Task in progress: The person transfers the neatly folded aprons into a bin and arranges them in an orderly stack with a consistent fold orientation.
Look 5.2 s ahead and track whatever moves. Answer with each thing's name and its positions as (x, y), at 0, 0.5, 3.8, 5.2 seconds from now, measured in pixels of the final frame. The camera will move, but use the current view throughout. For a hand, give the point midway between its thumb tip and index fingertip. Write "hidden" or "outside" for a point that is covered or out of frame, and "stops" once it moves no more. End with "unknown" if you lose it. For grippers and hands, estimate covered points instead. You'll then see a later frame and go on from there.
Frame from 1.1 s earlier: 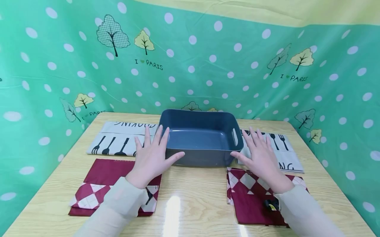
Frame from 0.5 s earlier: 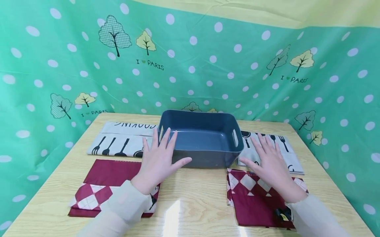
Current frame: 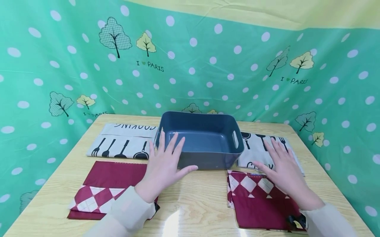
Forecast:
maroon apron with diamond pattern: (266, 199) (266, 199) (273, 201) (275, 202)
left hand: (188, 153) (196, 160) (234, 190) (245, 195)
right hand: (259, 152) (269, 154) (303, 189) unknown

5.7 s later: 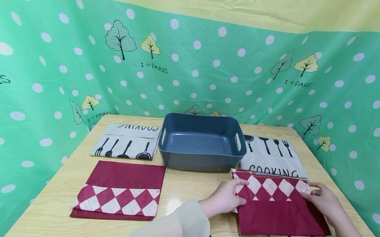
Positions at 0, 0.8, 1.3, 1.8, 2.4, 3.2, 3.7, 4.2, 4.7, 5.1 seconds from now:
maroon apron with diamond pattern: (279, 203) (270, 190) (260, 182) (252, 177) (239, 171) (226, 161) (219, 155) (213, 148) (211, 141) (210, 136)
left hand: (248, 194) (239, 179) (227, 167) (218, 160) (202, 154) (186, 143) (178, 136) (170, 130) (167, 128) (167, 124)
right hand: (305, 192) (301, 178) (293, 171) (288, 164) (278, 155) (265, 146) (259, 140) (255, 137) (253, 133) (251, 127)

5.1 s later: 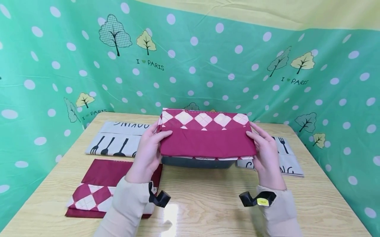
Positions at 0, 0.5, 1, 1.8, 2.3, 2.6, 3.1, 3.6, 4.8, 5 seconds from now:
maroon apron with diamond pattern: (207, 134) (205, 127) (204, 123) (203, 122) (196, 141) stops
left hand: (164, 122) (163, 115) (165, 111) (164, 109) (165, 112) (165, 112) (164, 112) (165, 114) (159, 131) (156, 136)
right hand: (248, 125) (245, 121) (242, 118) (238, 116) (236, 120) (237, 120) (237, 119) (234, 123) (218, 143) (215, 148)

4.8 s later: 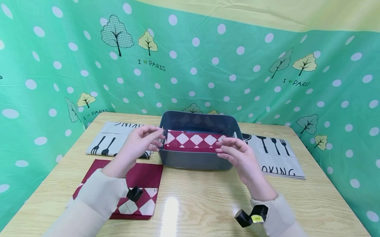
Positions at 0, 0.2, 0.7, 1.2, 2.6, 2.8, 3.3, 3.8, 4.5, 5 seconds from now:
left hand: (160, 132) (157, 136) (144, 145) (132, 151) (102, 161) (100, 162) (93, 163) (88, 165) (84, 168) (85, 172)
right hand: (219, 144) (216, 149) (206, 157) (199, 163) (188, 174) (185, 175) (178, 182) (173, 180) (164, 181) (161, 182)

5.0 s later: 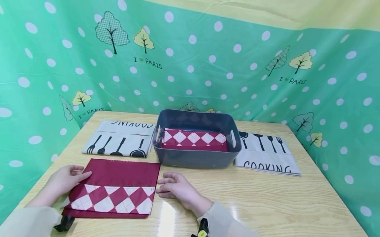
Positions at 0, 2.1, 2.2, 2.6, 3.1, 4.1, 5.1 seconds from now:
maroon apron with diamond pattern: (114, 187) (113, 186) (114, 186) (115, 188) (120, 189) (131, 180) (154, 173)
right hand: (158, 181) (146, 187) (146, 187) (146, 187) (151, 187) (169, 177) (193, 163)

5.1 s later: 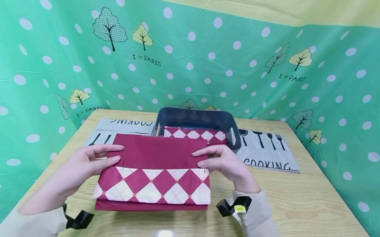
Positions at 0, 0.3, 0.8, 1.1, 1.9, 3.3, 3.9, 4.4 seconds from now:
maroon apron with diamond pattern: (154, 171) (165, 167) (177, 161) (186, 158) (192, 148) (193, 129) (195, 125) (197, 122)
left hand: (117, 154) (126, 151) (139, 143) (147, 140) (149, 129) (154, 115) (158, 111) (159, 109)
right hand: (193, 161) (203, 155) (215, 148) (222, 144) (228, 132) (230, 116) (231, 112) (231, 112)

